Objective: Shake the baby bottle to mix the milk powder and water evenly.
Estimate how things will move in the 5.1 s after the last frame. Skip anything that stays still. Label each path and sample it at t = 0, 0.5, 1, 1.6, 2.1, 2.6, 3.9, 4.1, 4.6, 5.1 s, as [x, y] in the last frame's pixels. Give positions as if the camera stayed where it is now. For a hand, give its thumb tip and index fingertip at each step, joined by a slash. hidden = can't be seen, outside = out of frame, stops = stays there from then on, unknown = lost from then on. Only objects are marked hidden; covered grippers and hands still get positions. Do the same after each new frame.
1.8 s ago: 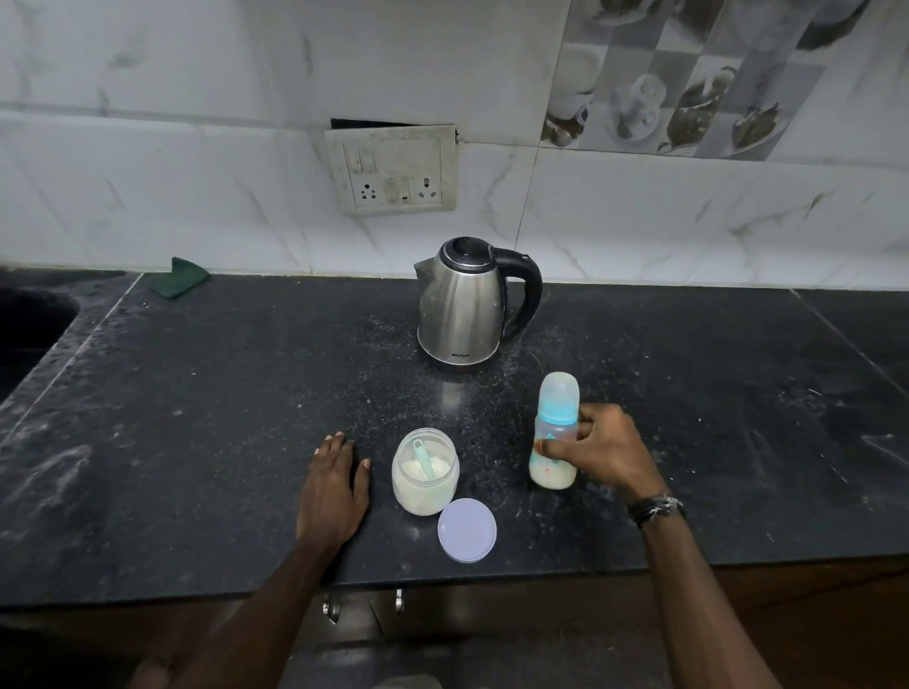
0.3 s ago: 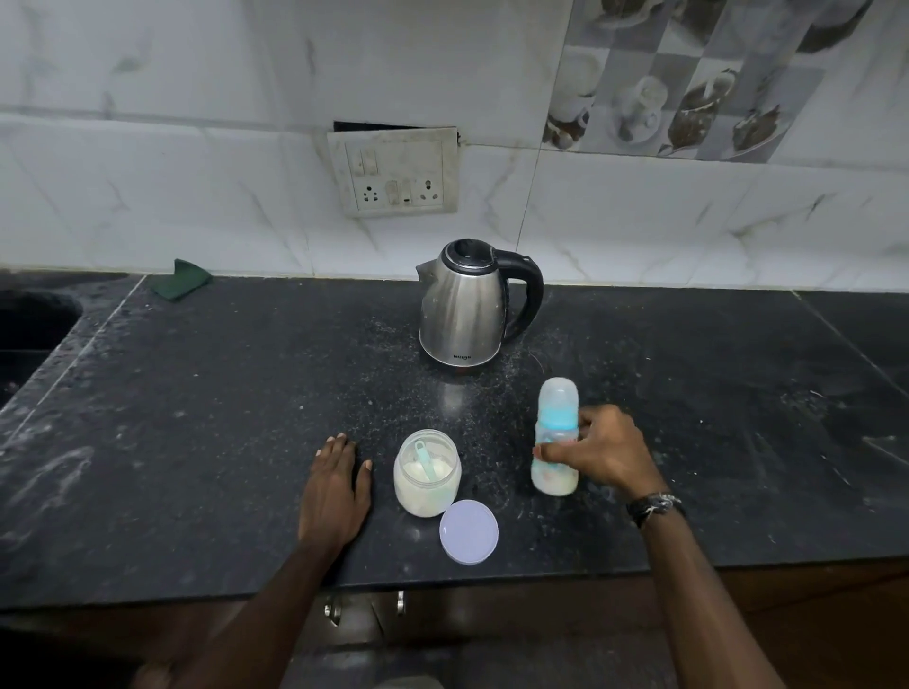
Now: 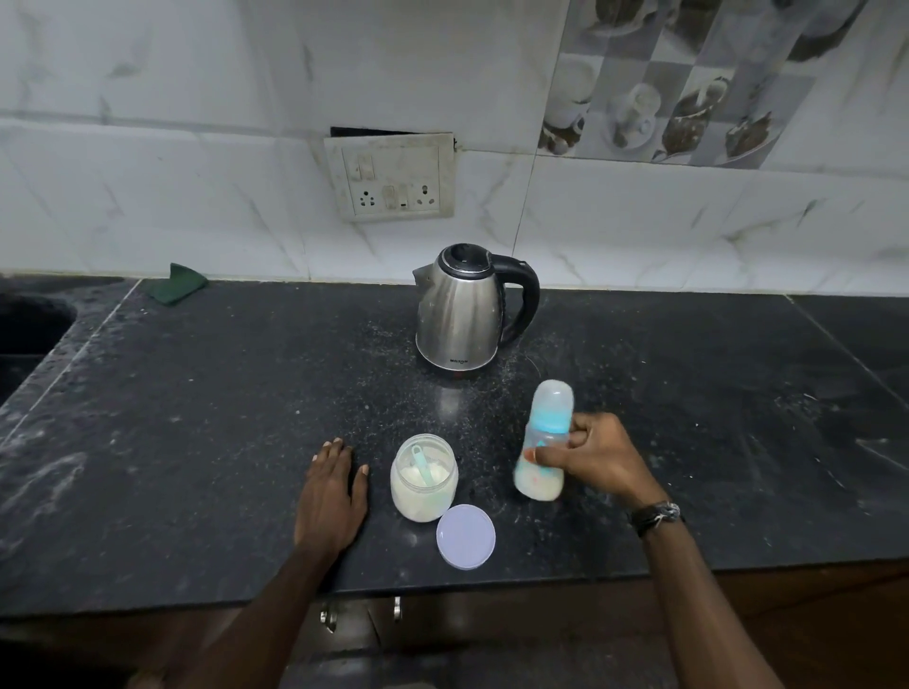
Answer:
baby bottle with blue collar: [545, 440] [548, 441] [547, 437] [560, 434] [561, 443] [563, 431] [545, 442] stops

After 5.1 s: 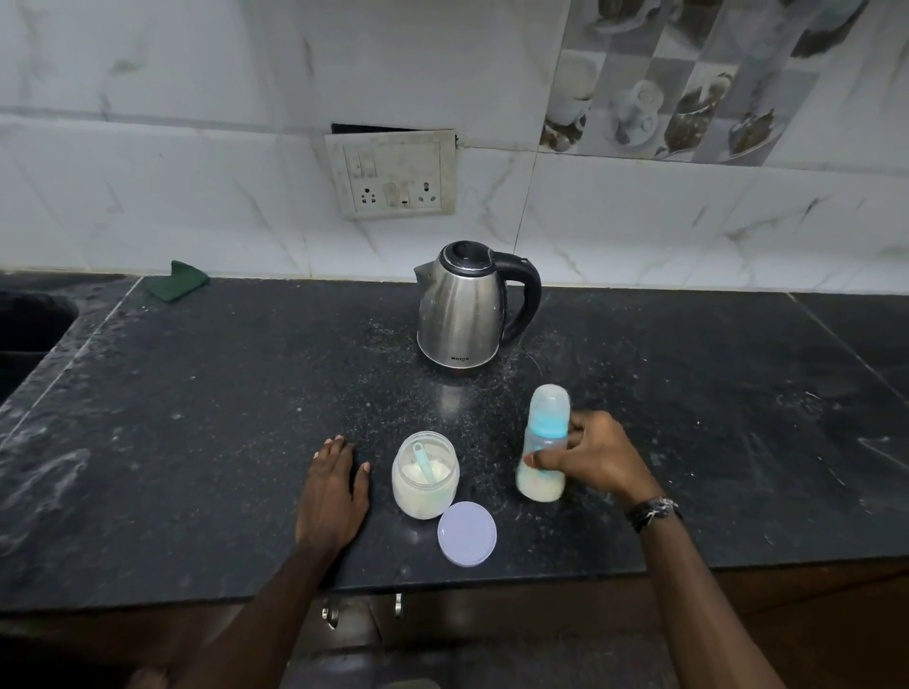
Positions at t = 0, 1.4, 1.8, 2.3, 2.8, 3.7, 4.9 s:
baby bottle with blue collar: [544, 443] [548, 445] [556, 443] [561, 448] [555, 452] [544, 434] [497, 368]
right hand: [530, 462]/[546, 441] [533, 465]/[548, 447] [534, 459]/[554, 442] [541, 465]/[557, 451] [541, 470]/[550, 454] [528, 455]/[541, 430] [480, 386]/[510, 367]

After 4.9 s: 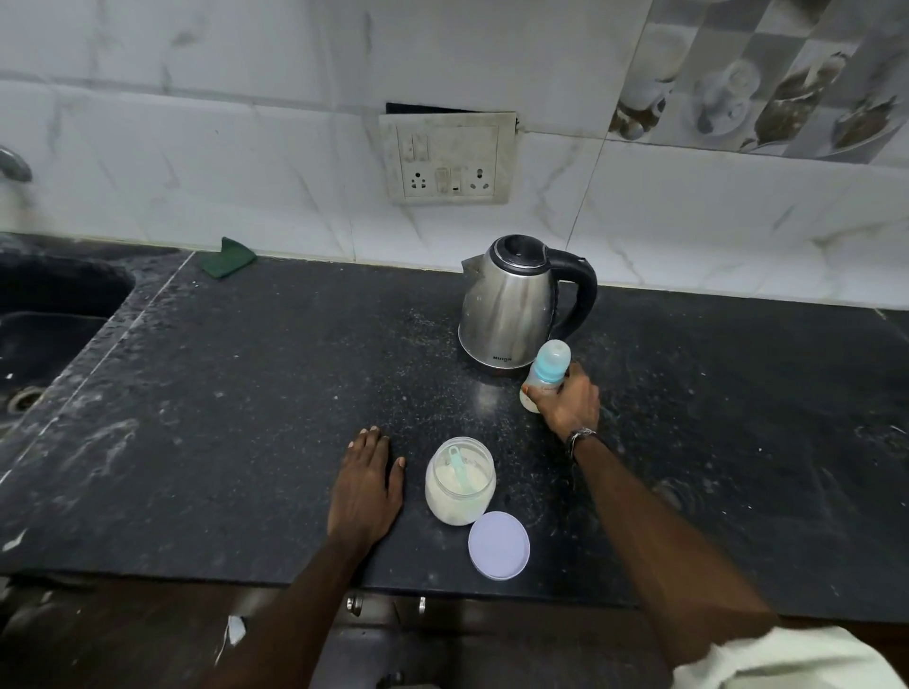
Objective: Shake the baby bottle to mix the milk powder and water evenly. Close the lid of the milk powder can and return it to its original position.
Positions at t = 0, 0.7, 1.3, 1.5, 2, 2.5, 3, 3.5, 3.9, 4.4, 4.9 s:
round lavender lid: [498, 544] [498, 544] [498, 544] [493, 546] [514, 431] [458, 470] [456, 470] [454, 469] [448, 458] [456, 469] [454, 465]
left hand: [398, 462]/[383, 446] [398, 463]/[383, 447] [434, 526]/[411, 449] [467, 531]/[422, 451] [494, 533]/[456, 455] [481, 518]/[439, 455] [477, 510]/[448, 477] [487, 517]/[439, 457] [484, 515]/[443, 456] [487, 515]/[437, 457] [482, 522]/[446, 456]
right hand: [522, 391]/[555, 373] [529, 449]/[556, 431] [465, 581]/[499, 513] [485, 566]/[504, 513] [493, 446]/[517, 407] [458, 500]/[442, 427] [414, 457]/[457, 452] [450, 496]/[455, 439] [423, 448]/[468, 444] [452, 503]/[454, 441] [428, 493]/[478, 457]

